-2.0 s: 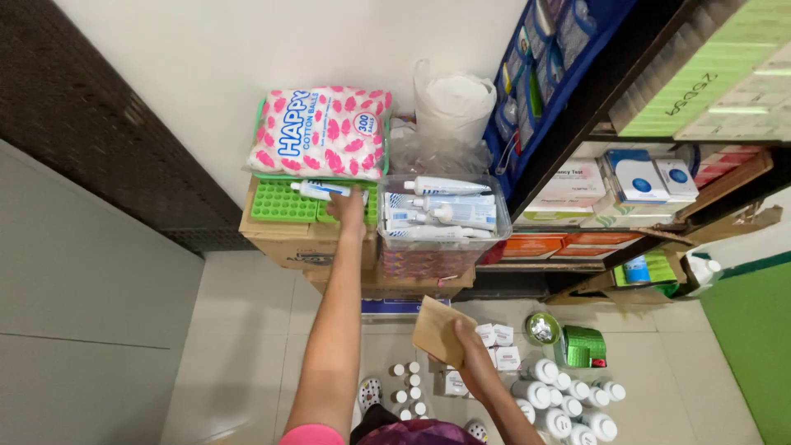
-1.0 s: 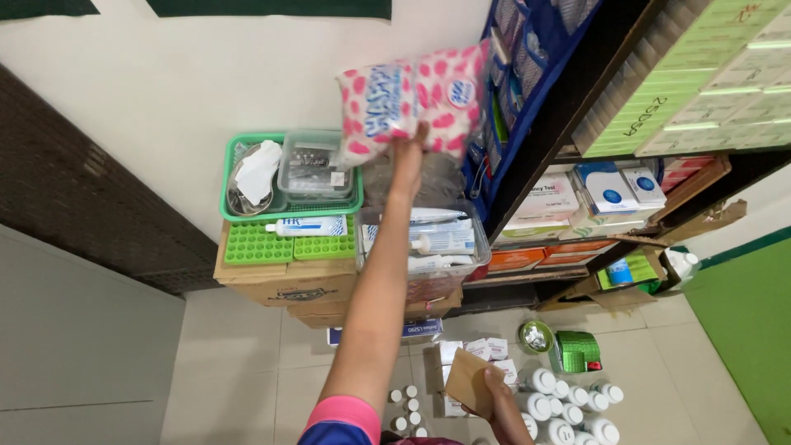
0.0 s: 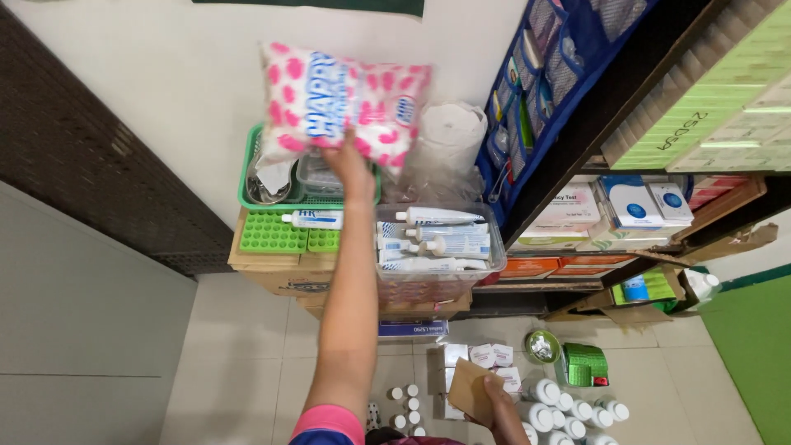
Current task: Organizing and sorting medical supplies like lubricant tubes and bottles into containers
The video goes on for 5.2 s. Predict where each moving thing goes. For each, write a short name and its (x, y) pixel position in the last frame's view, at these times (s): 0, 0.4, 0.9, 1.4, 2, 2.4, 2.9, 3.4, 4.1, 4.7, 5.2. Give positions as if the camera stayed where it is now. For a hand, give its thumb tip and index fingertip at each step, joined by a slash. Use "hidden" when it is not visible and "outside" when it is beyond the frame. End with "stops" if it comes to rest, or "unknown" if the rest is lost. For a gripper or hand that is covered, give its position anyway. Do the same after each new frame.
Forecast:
pink and white bag of cotton balls: (344, 106) (304, 149) stops
folded tan cloth: (473, 391) (469, 393) (468, 396) (459, 392) (464, 329) (454, 341) (476, 347) (510, 312) (473, 254) (423, 335) (448, 295)
white and blue HR lubricant tube: (316, 219) (316, 219) (323, 221) (324, 216) (293, 207) (319, 129) (316, 136) stops
white and blue HR lubricant tube: hidden hidden hidden hidden hidden hidden hidden (459, 266) (425, 285) (423, 266) (430, 338)
left hand: (351, 130)/(335, 117) (295, 167)/(303, 184) (322, 233)/(332, 213) (330, 211)/(326, 213) (295, 216)/(275, 199) (311, 142)/(303, 126) (439, 226)/(440, 216) (435, 287)/(440, 249) (423, 311)/(415, 276) (424, 317)/(413, 298) (418, 324)/(436, 335)
right hand: (487, 377)/(479, 384) (480, 380)/(469, 385) (478, 382)/(467, 388) (470, 377)/(460, 385) (477, 331)/(465, 328) (468, 342)/(454, 336) (513, 357)/(480, 331) (488, 326)/(512, 287) (465, 282)/(473, 240) (408, 371)/(407, 324) (438, 331)/(431, 285)

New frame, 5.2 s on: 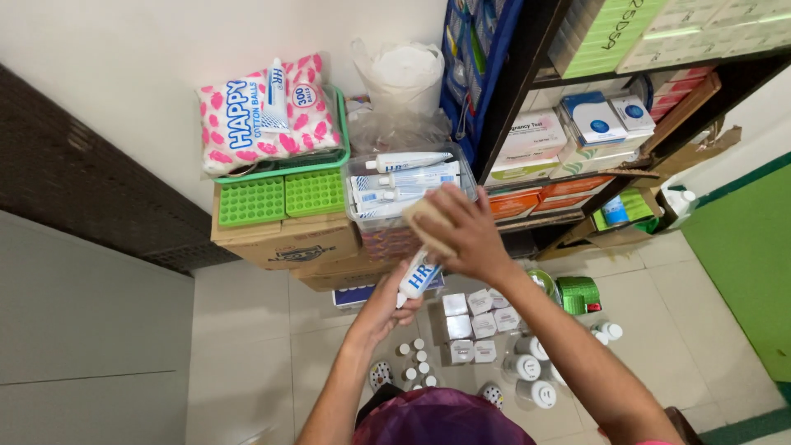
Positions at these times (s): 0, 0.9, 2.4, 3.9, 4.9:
folded tan cloth: (429, 226) (407, 273) (463, 262) (421, 231) (407, 241)
white and blue HR lubricant tube: (420, 273) (380, 265) (246, 94) stops
white and blue HR lubricant tube: (407, 162) (407, 162) (403, 146) (391, 240) (268, 128)
left hand: (406, 261)/(426, 271) (387, 268)/(383, 253) (383, 151)/(383, 150) (393, 249)/(394, 238) (283, 150)/(266, 141)
right hand: (425, 261)/(412, 220) (374, 289)/(385, 285) (475, 265)/(470, 261) (397, 263)/(401, 242) (431, 227)/(423, 230)

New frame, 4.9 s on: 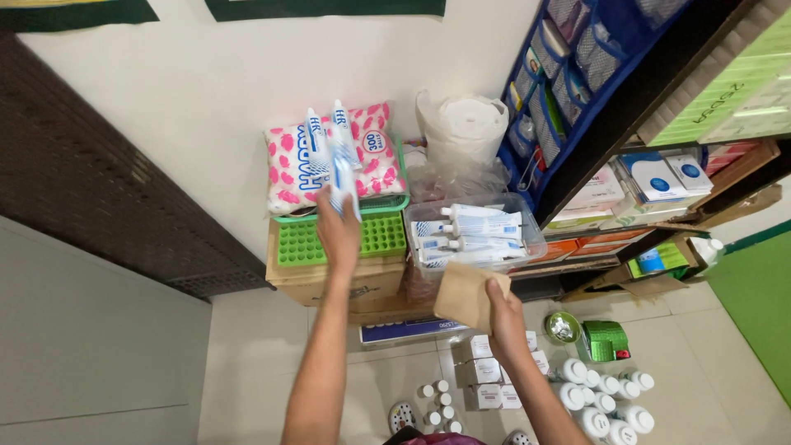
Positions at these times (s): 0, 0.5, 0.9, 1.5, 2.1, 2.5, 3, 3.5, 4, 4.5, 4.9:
folded tan cloth: (468, 295) (489, 316) (480, 342) (547, 276) (499, 263) (531, 320) (537, 324) (501, 335) (463, 330) (493, 341) (491, 370)
white and blue HR lubricant tube: (341, 177) (327, 124) (322, 131) stops
white and blue HR lubricant tube: (482, 218) (482, 218) (481, 218) (493, 213) (485, 270) (526, 316) (529, 317) (466, 296) (432, 285) (351, 164) (356, 118)
left hand: (351, 198)/(334, 187) (349, 148)/(312, 139) (463, 235)/(445, 236) (466, 231)/(457, 235) (504, 270)/(470, 268) (520, 278)/(495, 292) (546, 316)/(518, 277) (429, 268)/(451, 245) (450, 282)/(444, 277) (349, 149)/(322, 129) (360, 127)/(343, 104)
right hand: (495, 283)/(484, 285) (515, 310)/(494, 302) (512, 329)/(480, 324) (529, 286)/(553, 249) (480, 274)/(474, 250) (505, 354)/(503, 314) (504, 341)/(510, 315) (481, 361)/(477, 329) (454, 355)/(451, 313) (500, 351)/(494, 345) (495, 379)/(493, 366)

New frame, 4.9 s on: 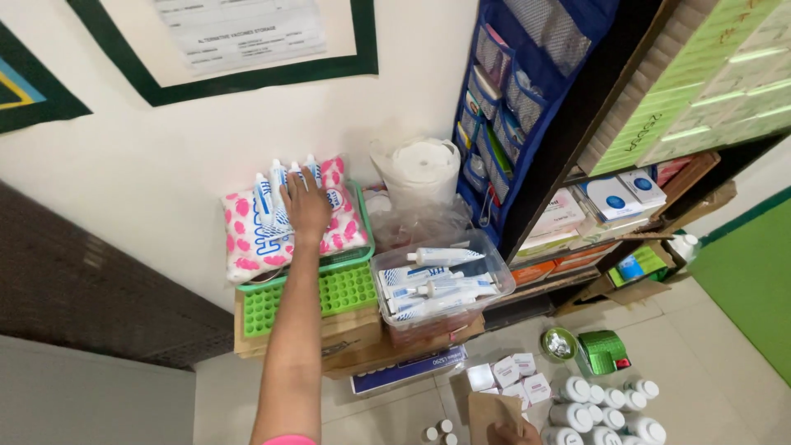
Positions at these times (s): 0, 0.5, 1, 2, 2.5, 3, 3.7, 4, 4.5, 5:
folded tan cloth: (494, 418) (485, 406) (502, 403) (475, 351) (487, 355) (509, 343) (495, 362) (471, 384) (437, 383) (447, 391)
white and blue HR lubricant tube: (445, 257) (445, 257) (450, 264) (504, 361) (535, 352) (513, 355) (482, 355) (461, 363) (405, 355) (303, 190)
left hand: (322, 190)/(302, 170) (408, 241)/(407, 232) (425, 269)/(426, 252) (481, 374)/(467, 344) (474, 371)/(475, 343) (484, 373)/(463, 347) (454, 373)/(445, 342) (433, 352)/(393, 316) (404, 357)/(397, 345) (305, 196)/(293, 194)
right hand: (500, 427)/(497, 413) (496, 408)/(484, 408) (515, 404)/(503, 401) (492, 367)/(464, 338) (494, 390)/(469, 362) (564, 331)/(512, 325) (536, 335)/(496, 341) (476, 379)/(475, 365) (434, 398)/(422, 385) (455, 399)/(448, 389)

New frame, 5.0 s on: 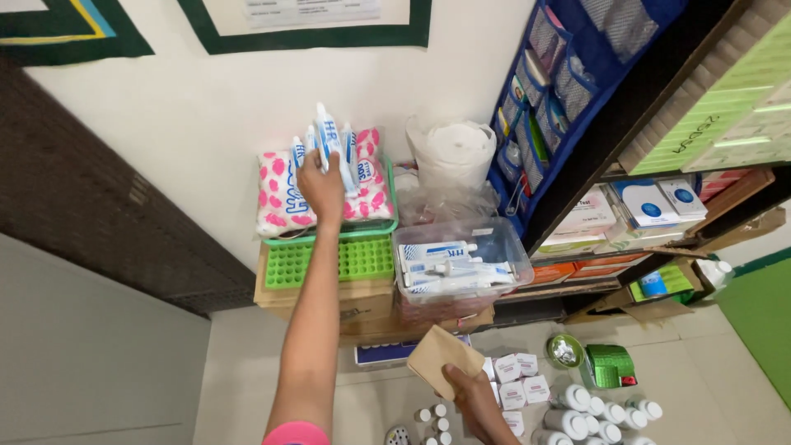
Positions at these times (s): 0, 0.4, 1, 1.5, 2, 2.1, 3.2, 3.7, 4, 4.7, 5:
folded tan cloth: (444, 361) (450, 357) (468, 356) (520, 348) (557, 294) (569, 276) (470, 266) (465, 288) (464, 293) (472, 277) (474, 303)
white and blue HR lubricant tube: hidden hidden (468, 272) (465, 273) (474, 239) (483, 234) (458, 267) (447, 258) (440, 273) (454, 258) (439, 268)
left hand: (334, 155)/(323, 153) (336, 156)/(321, 137) (457, 278)/(454, 261) (455, 267)/(435, 263) (449, 234)/(443, 231) (456, 241)/(448, 227) (465, 258)/(439, 244) (444, 266)/(450, 251) (418, 241)/(441, 235) (462, 266)/(447, 256) (423, 250)/(440, 240)
right hand: (450, 369)/(445, 360) (455, 365)/(451, 358) (477, 360)/(470, 352) (538, 350)/(519, 342) (568, 300)/(565, 284) (565, 289)/(574, 261) (457, 288)/(467, 266) (461, 314)/(458, 278) (462, 315)/(456, 275) (469, 297)/(466, 258) (461, 315)/(457, 277)

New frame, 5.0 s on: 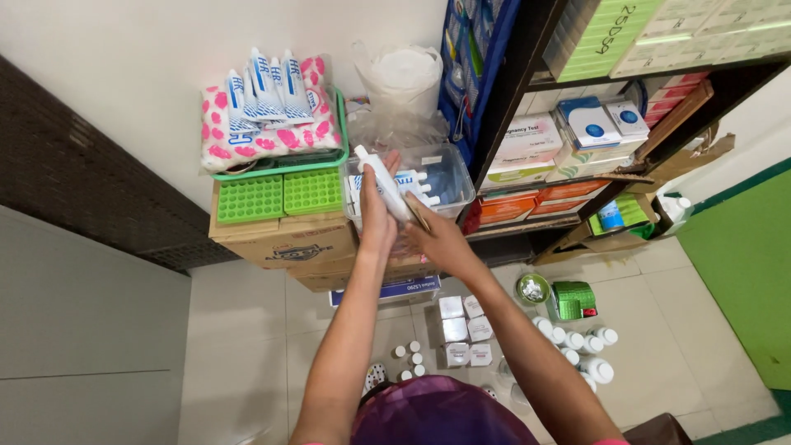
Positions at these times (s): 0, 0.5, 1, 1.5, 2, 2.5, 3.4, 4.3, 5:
folded tan cloth: (418, 215) (412, 207) (406, 209) (402, 243) (428, 261) (446, 274) (439, 263) (412, 214) (458, 190)
white and blue HR lubricant tube: (384, 183) (388, 163) (371, 162) (319, 120) (279, 55) (285, 58) (287, 79) stops
white and blue HR lubricant tube: hidden hidden hidden (400, 203) (400, 203) (400, 203) (404, 202) (421, 182) (445, 196)
left hand: (367, 163)/(387, 157) (406, 186)/(388, 176) (393, 181)/(375, 175) (340, 138)/(322, 132) (300, 76)/(279, 71) (325, 87)/(292, 64) (392, 198)/(392, 203) (388, 195)/(406, 185) (426, 205)/(423, 182)
right hand: (405, 226)/(402, 191) (408, 214)/(404, 176) (400, 216)/(394, 184) (407, 242)/(402, 238) unknown

